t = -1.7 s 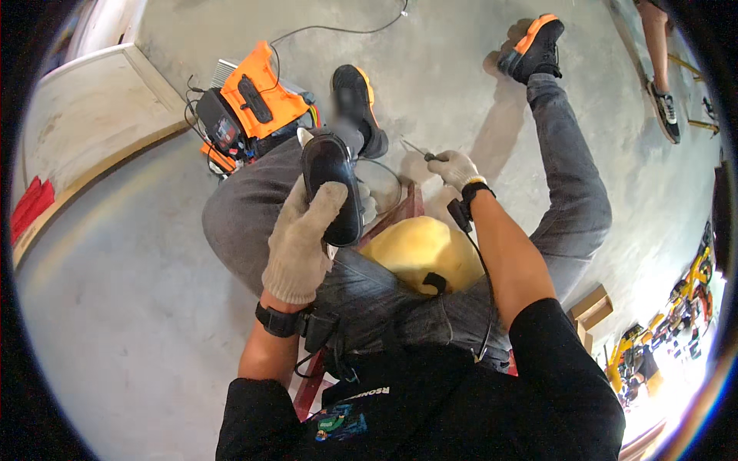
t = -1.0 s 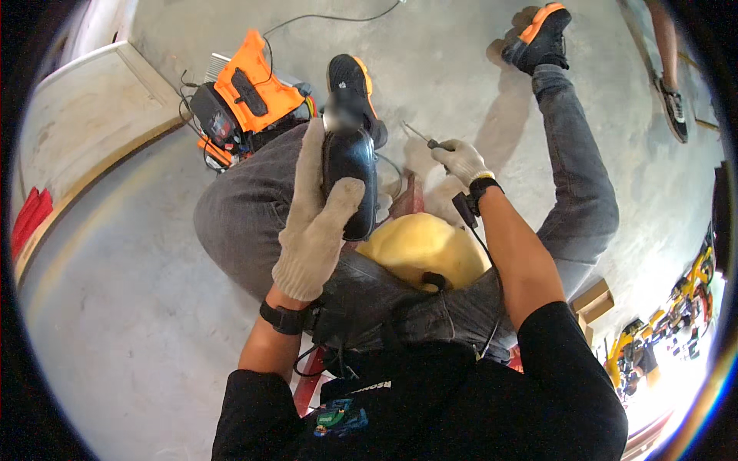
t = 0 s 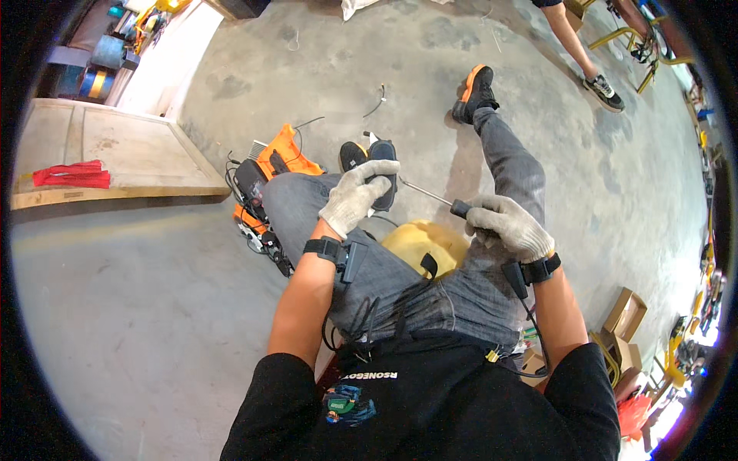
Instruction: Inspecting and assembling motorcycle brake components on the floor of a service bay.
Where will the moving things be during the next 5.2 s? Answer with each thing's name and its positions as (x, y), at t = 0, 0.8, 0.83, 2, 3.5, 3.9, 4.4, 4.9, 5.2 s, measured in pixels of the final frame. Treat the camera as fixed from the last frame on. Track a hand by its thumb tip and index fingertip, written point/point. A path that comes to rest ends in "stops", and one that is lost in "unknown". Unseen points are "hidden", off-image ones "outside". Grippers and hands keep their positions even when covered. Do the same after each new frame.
screwdriver with black and red handle: (457, 207) (454, 210) (454, 210) (453, 212) (446, 197) (446, 193) (450, 187) (453, 184) (472, 174)
left hand: (387, 184)/(394, 170) (391, 186)/(397, 178) (391, 187)/(397, 178) (391, 187)/(398, 181) (386, 179)/(390, 175) (384, 180)/(388, 176) (381, 175)/(386, 172) (378, 174)/(385, 169) (371, 170)/(366, 143)
right hand: (471, 216)/(465, 222) (470, 217)/(464, 226) (470, 217)/(465, 226) (471, 221)/(466, 231) (473, 205)/(469, 193) (476, 199)/(475, 189) (478, 197)/(477, 182) (483, 193)/(482, 181) (501, 183)/(498, 175)

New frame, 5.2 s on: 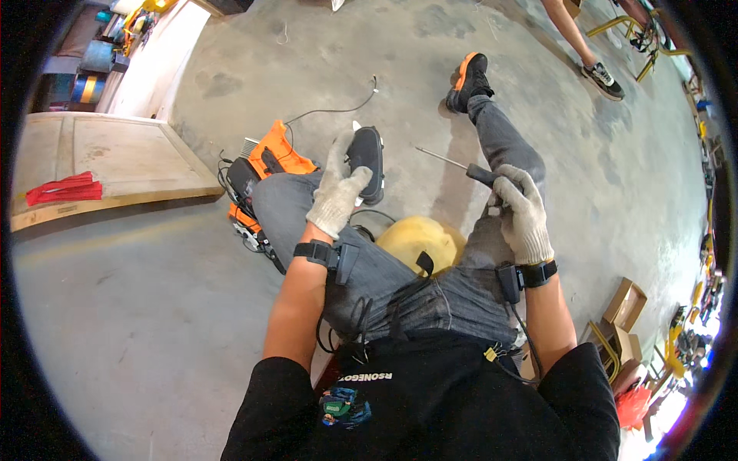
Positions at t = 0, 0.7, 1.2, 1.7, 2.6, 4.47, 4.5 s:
black oval pedal assembly with cable: (367, 164) (324, 130) (341, 137) (343, 137) (379, 174) stops
screwdriver with black and red handle: (470, 171) (446, 121) (416, 135) (417, 137) (458, 188) stops
left hand: (365, 169)/(359, 140) (322, 120)/(329, 114) (342, 130)/(340, 120) (345, 142)/(351, 126) (390, 172)/(392, 160) (396, 176)/(398, 171) (396, 176)/(398, 171)
right hand: (500, 181)/(497, 171) (454, 112)/(450, 124) (419, 135)/(421, 144) (419, 136)/(421, 145) (493, 195)/(478, 189) (489, 199)/(483, 188) (489, 200)/(482, 188)

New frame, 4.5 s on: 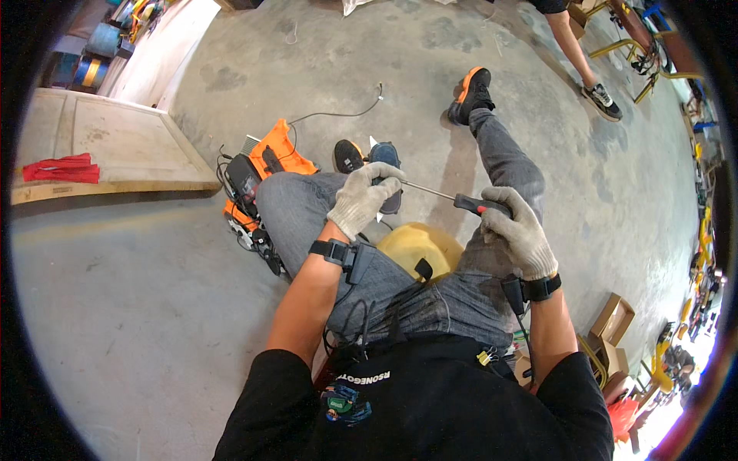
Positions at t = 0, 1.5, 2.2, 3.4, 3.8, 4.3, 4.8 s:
black oval pedal assembly with cable: (386, 177) (377, 167) (379, 168) (387, 162) stops
screwdriver with black and red handle: (459, 201) (451, 185) (449, 184) (450, 186) (452, 182) stops
left hand: (400, 182)/(402, 177) (387, 174)/(379, 146) (387, 176)/(379, 143) (392, 178)/(388, 143) stops
right hand: (490, 209)/(483, 198) (479, 200)/(475, 190) (477, 201)/(472, 190) (477, 199)/(485, 185) (476, 198)/(482, 182) stops

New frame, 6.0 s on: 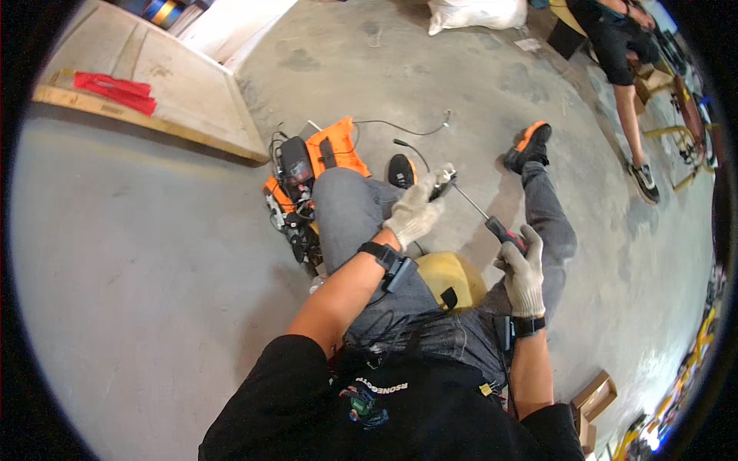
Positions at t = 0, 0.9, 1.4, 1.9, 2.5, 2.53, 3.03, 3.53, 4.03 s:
screwdriver with black and red handle: (490, 221) (487, 225) (488, 223) (489, 224) (486, 225) (487, 224) (488, 224) (491, 227) (574, 223)
left hand: (440, 199)/(446, 168) (437, 202)/(445, 171) (437, 201)/(445, 171) (439, 202)/(448, 169) (436, 202)/(444, 172) (436, 202)/(444, 171) (439, 202)/(446, 172) (442, 201)/(451, 171) (452, 184)/(439, 182)
right hand: (511, 242)/(519, 229) (507, 245)/(514, 233) (508, 242)/(517, 231) (510, 242)/(515, 231) (508, 245)/(516, 232) (508, 246)/(517, 231) (510, 240)/(512, 232) (513, 239)/(503, 242) (588, 233)/(571, 229)

